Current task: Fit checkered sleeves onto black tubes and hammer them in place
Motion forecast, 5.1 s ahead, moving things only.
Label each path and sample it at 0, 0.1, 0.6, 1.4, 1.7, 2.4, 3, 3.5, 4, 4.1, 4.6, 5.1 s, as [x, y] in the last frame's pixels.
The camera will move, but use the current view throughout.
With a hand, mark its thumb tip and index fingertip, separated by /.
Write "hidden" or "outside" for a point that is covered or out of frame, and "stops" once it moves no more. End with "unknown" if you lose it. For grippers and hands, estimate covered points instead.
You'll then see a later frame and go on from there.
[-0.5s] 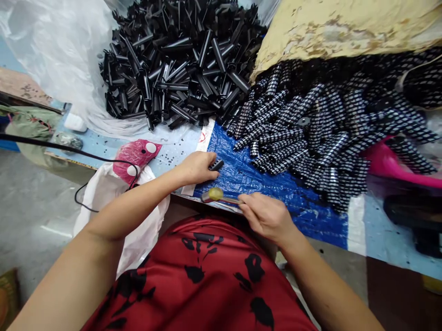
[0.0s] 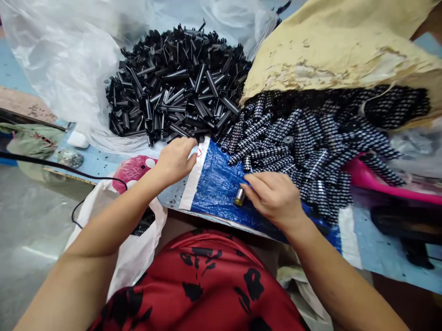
small yellow-tipped hammer: [259, 196] [288, 213] [288, 213] [288, 213] [288, 213] [288, 213] [288, 213] [288, 213] [288, 213] [288, 213] [273, 205] [257, 211]
black plastic tube: hidden hidden [195, 152] [193, 163] [212, 177] [237, 193] [240, 196] [243, 198] [242, 200] [242, 201] [216, 185] [217, 184]
checkered sleeve: hidden hidden [244, 181] [261, 204] [264, 204] [247, 203] [245, 208] [245, 209] [242, 207] [243, 207] hidden hidden
left hand: [195, 153]/[196, 149] [200, 137]/[201, 136] [198, 154]/[193, 157] [192, 169]/[189, 166] [217, 183]/[212, 181] [243, 185]/[240, 201] [250, 194]/[242, 205] [251, 193]/[252, 200] [249, 198]/[248, 200] [248, 201]/[245, 201] [220, 191]/[217, 185] [221, 195]/[210, 187]
right hand: [245, 186]/[247, 178] [236, 170]/[233, 165] [249, 165]/[242, 162] [271, 182]/[249, 184] [279, 184]/[254, 187] [232, 223]/[266, 189] [233, 230]/[262, 195] [231, 225]/[258, 205] [229, 226]/[256, 198] [227, 228]/[255, 196] [277, 213]/[277, 207] [255, 216]/[250, 204]

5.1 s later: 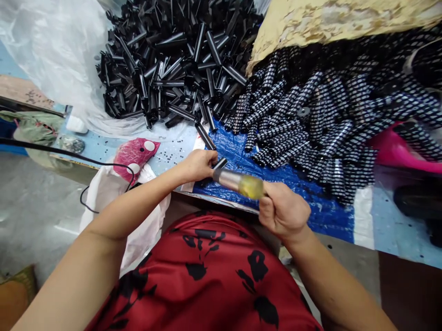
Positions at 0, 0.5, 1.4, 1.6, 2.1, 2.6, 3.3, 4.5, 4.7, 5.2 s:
small yellow-tipped hammer: [260, 191] [270, 196] [259, 188] [259, 188] [259, 188] [259, 188] [259, 188] [251, 178] [259, 187] [266, 194]
black plastic tube: [218, 165] [175, 190] hidden hidden hidden hidden hidden hidden hidden hidden
black plastic tube: hidden hidden [199, 150] [195, 144] [204, 154] [258, 177] [253, 172] [215, 166] [219, 165] [168, 183]
checkered sleeve: hidden hidden [372, 192] [369, 195] [277, 186] [282, 179] [260, 187] hidden hidden hidden
left hand: [223, 177]/[211, 169] [178, 199]/[172, 191] [202, 154]/[202, 153] [199, 152]/[191, 158] [216, 154]/[209, 147] [279, 193]/[267, 184] [258, 165]/[254, 181] [222, 173]/[211, 170] [220, 174]/[210, 168] [174, 190]/[165, 182]
right hand: [257, 196]/[252, 184] [268, 198]/[269, 192] [357, 199]/[381, 187] [357, 196]/[361, 187] [309, 155]/[279, 165] [310, 161]/[275, 164] [237, 208]/[287, 180] [256, 184]/[253, 179] [258, 196]/[251, 183] [264, 196]/[264, 191]

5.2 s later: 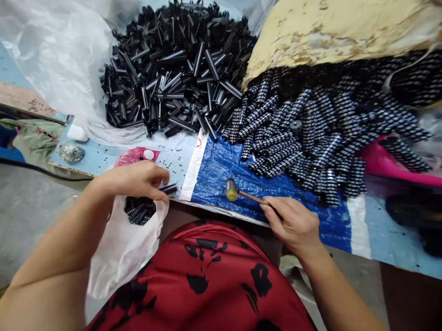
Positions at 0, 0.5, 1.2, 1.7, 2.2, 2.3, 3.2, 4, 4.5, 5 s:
small yellow-tipped hammer: [264, 202] [266, 195] [268, 200] [268, 200] [268, 200] [268, 200] [256, 198] [229, 201] [250, 200] [257, 197]
black plastic tube: hidden hidden [221, 167] [238, 183] [245, 181] [244, 179] [225, 173] [212, 172] hidden hidden
checkered sleeve: hidden hidden [296, 189] [269, 192] [252, 191] [254, 196] [230, 176] hidden hidden hidden
left hand: [174, 197]/[165, 189] [216, 126]/[216, 129] [234, 158]/[228, 162] [258, 188]/[248, 188] [256, 183]/[248, 193] [247, 174]/[247, 188] [229, 179]/[227, 173] [216, 180]/[206, 175] [159, 207]/[157, 198] [205, 113]/[203, 109]
right hand: [262, 204]/[262, 199] [298, 199]/[294, 196] [324, 170]/[289, 170] [294, 174]/[263, 172] [241, 213]/[276, 178] [237, 216]/[278, 180] [250, 202]/[255, 190] [234, 207]/[230, 200] [250, 202]/[254, 196] [309, 204]/[305, 198]

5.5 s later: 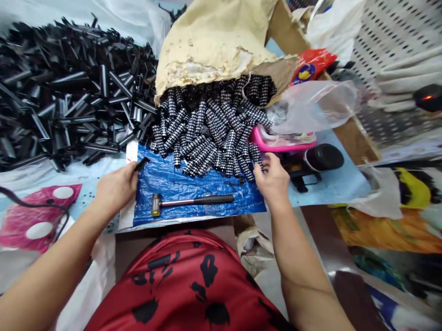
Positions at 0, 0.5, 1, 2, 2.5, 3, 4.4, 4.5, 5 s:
small yellow-tipped hammer: [193, 201] [193, 201] [193, 201] [193, 201] [192, 205] [176, 197] [185, 200] stops
black plastic tube: [139, 166] [165, 191] [182, 188] [177, 195] [158, 190] [144, 194] hidden hidden hidden
checkered sleeve: [257, 158] [217, 187] [198, 193] [178, 205] hidden hidden hidden hidden hidden
black plastic tube: hidden hidden hidden hidden hidden hidden [110, 149] [127, 157] [148, 182]
checkered sleeve: hidden hidden hidden hidden hidden hidden hidden [245, 170] [239, 178]
left hand: [137, 174]/[136, 166] [170, 184]/[169, 180] [196, 197]/[192, 186] [178, 194]/[185, 194] [161, 193]/[162, 191] [152, 200]/[143, 199] [118, 159]/[106, 167] [134, 162]/[124, 172] [163, 171]/[161, 176]
right hand: [256, 166]/[264, 155] [226, 170]/[211, 176] [208, 178]/[195, 180] [176, 224]/[188, 195] [183, 214]/[186, 190] [181, 201]/[179, 195] [248, 176]/[252, 169] [245, 174]/[250, 166] [243, 190]/[242, 179]

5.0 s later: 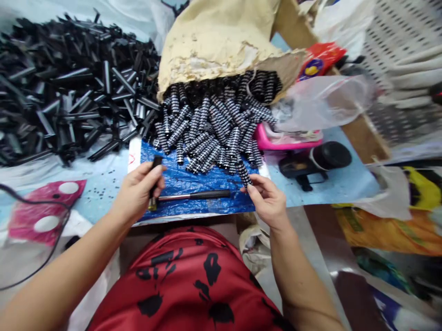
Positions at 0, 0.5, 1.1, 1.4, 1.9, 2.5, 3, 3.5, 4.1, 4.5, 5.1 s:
small yellow-tipped hammer: [189, 196] [189, 196] [189, 196] [189, 196] [189, 196] [189, 196] [185, 188] [166, 214] [181, 202] [187, 197] [187, 197]
black plastic tube: [155, 177] [180, 186] [189, 190] [178, 192] [181, 191] [172, 197] [148, 190] [149, 188] hidden hidden hidden
checkered sleeve: [244, 175] [210, 184] [200, 187] [187, 190] [185, 196] [174, 200] hidden hidden hidden hidden hidden
checkered sleeve: hidden hidden hidden hidden hidden hidden hidden hidden hidden [259, 156] [246, 178]
left hand: [169, 167]/[167, 171] [185, 187]/[185, 190] [204, 199]/[199, 190] [193, 198]/[187, 199] [185, 186]/[190, 193] [174, 192]/[179, 192] [153, 197]/[147, 194] [156, 195]/[145, 191] [111, 159]/[112, 160] [132, 178]/[130, 175] [140, 172]/[135, 171]
right hand: [249, 187]/[248, 176] [230, 158]/[208, 171] [210, 173]/[195, 176] [182, 220]/[194, 180] [181, 213]/[190, 184] [172, 226]/[185, 181] [189, 194]/[184, 188] [171, 215]/[168, 208] [184, 204]/[186, 196] [262, 162]/[268, 156] [257, 165]/[239, 166]

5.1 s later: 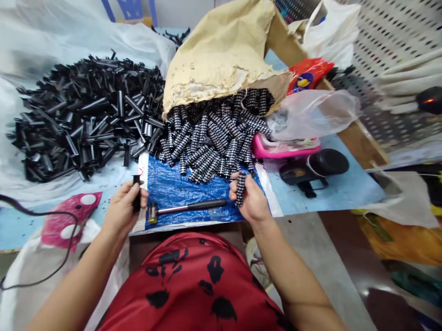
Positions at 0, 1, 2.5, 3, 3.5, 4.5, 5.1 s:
small yellow-tipped hammer: [189, 207] hidden [166, 192] [175, 206] [183, 202] stops
black plastic tube: [136, 192] [154, 192] [147, 188] [114, 216] hidden hidden hidden
checkered sleeve: [240, 188] [160, 190] hidden hidden hidden hidden hidden
black plastic tube: hidden hidden hidden hidden hidden [145, 199] [175, 191]
left hand: [144, 186]/[140, 184] [164, 193]/[165, 196] [155, 193]/[149, 193] [123, 219]/[112, 217] [132, 163]/[131, 163] [150, 188]/[150, 181] [188, 197]/[184, 193]
right hand: [249, 176]/[234, 177] [165, 215]/[160, 178] [178, 196]/[174, 190] [190, 208]/[184, 203] [209, 183]/[203, 178] [197, 166]/[188, 179] [193, 173]/[182, 178]

